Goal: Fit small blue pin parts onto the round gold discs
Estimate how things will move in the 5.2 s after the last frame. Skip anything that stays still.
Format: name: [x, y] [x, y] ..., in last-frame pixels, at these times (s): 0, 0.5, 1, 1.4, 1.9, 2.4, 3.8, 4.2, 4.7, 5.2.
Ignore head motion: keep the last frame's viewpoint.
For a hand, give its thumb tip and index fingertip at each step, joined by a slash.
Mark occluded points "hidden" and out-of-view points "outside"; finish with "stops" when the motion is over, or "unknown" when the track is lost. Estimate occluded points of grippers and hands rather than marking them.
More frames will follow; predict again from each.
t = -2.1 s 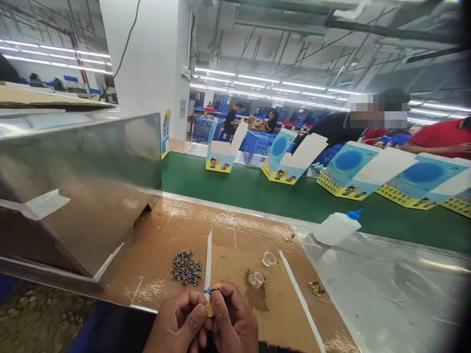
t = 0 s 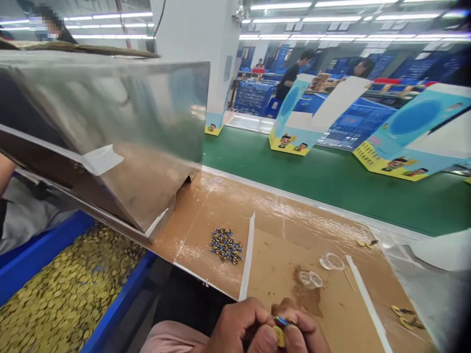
round gold disc: [278, 336] [277, 335] [276, 334] [271, 317] [277, 322] [290, 312] [287, 305] stops
small blue pin with gold tip: hidden hidden [316, 321] [306, 320] [336, 315] [334, 292] [322, 287] stops

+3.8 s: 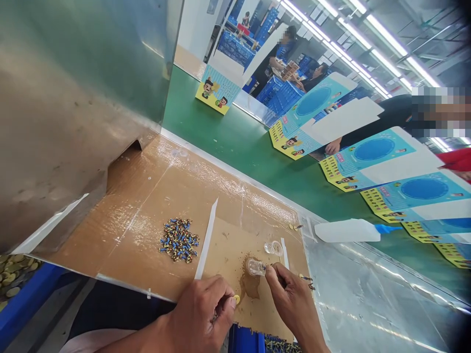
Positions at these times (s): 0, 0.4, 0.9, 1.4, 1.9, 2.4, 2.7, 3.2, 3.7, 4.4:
round gold disc: [236, 299] [237, 299] [237, 300] [237, 298] [237, 298] [237, 300] [234, 302] [234, 294] [242, 321] [242, 320]
small blue pin with gold tip: [264, 269] [264, 267] [264, 268] [264, 267] [264, 266] [287, 274] [285, 280] [316, 294] [258, 332] [249, 325]
left hand: [230, 299]/[230, 312] [230, 301]/[229, 312] [230, 301]/[229, 314] [230, 301]/[229, 312] [230, 301]/[229, 311] [230, 301]/[230, 313] [228, 299]/[227, 311] [230, 289]/[222, 303] [251, 321]/[231, 333] [246, 322]/[231, 335]
right hand: [268, 267]/[283, 288] [268, 267]/[281, 287] [268, 266]/[282, 287] [267, 266]/[282, 287] [267, 267]/[282, 287] [293, 275]/[303, 301] [291, 279]/[299, 305] [311, 291]/[311, 321] [269, 336]/outside [261, 329]/outside

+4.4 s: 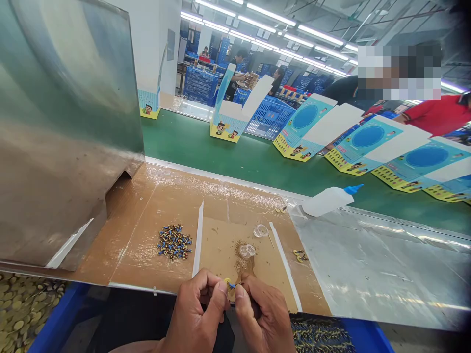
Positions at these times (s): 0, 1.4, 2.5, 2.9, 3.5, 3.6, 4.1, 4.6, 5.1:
round gold disc: [227, 284] [222, 294] [211, 292] [211, 291] [201, 278] [201, 277] [201, 279] [210, 298] [207, 308]
small blue pin with gold tip: [233, 286] [227, 298] [216, 291] [215, 289] [204, 274] [204, 272] [204, 275] [215, 303] [215, 316]
left hand: [226, 280]/[224, 301] [213, 299]/[222, 312] [203, 289]/[208, 310] [207, 279]/[207, 307] [201, 267]/[199, 292] [200, 265]/[199, 290] [202, 269]/[201, 293] [202, 307]/[214, 303] [197, 313]/[207, 307]
right hand: [241, 285]/[252, 317] [236, 297]/[243, 326] [223, 282]/[234, 310] [217, 274]/[229, 304] [207, 264]/[218, 288] [206, 264]/[218, 287] [206, 265]/[217, 291] [219, 310]/[217, 332] [220, 315]/[212, 316]

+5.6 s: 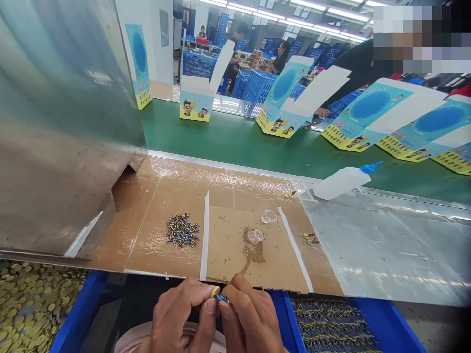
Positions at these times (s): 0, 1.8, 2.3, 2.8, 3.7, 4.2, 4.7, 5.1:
round gold disc: [216, 292] hidden [214, 269] [214, 270] [212, 269] [209, 273] stops
small blue pin with gold tip: [222, 299] hidden [220, 270] [218, 271] [216, 271] stops

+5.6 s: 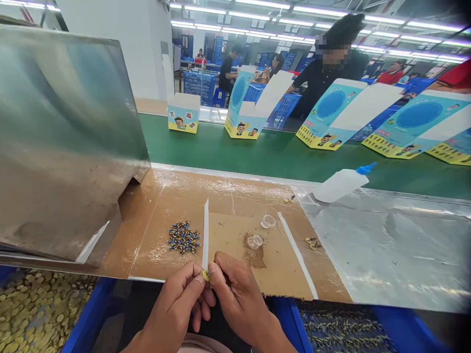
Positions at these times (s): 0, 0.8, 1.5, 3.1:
round gold disc: [206, 277] [205, 280] [209, 301] [232, 290]
small blue pin with gold tip: [208, 273] [201, 279] [201, 298] [235, 282]
left hand: [207, 269]/[209, 295] [204, 274]/[203, 298] [202, 296]/[204, 311] [234, 303]/[232, 313]
right hand: [210, 263]/[217, 291] [227, 271]/[244, 299] [228, 285]/[241, 313] [235, 284]/[231, 292]

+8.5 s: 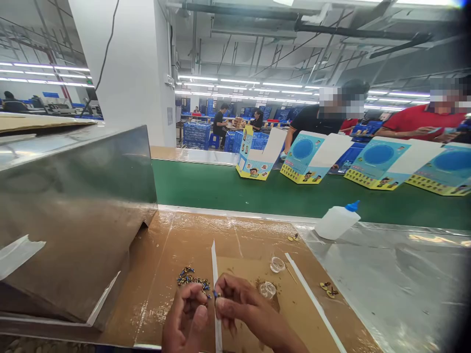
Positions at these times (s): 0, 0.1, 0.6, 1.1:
small blue pin with gold tip: [216, 294] [217, 299] [222, 324] [229, 315]
left hand: [200, 308]/[201, 291] [208, 311]/[212, 297] [215, 321]/[214, 323] [205, 291]/[209, 289]
right hand: [212, 301]/[219, 303] [217, 329]/[216, 322] [225, 309]/[221, 335] [235, 304]/[233, 334]

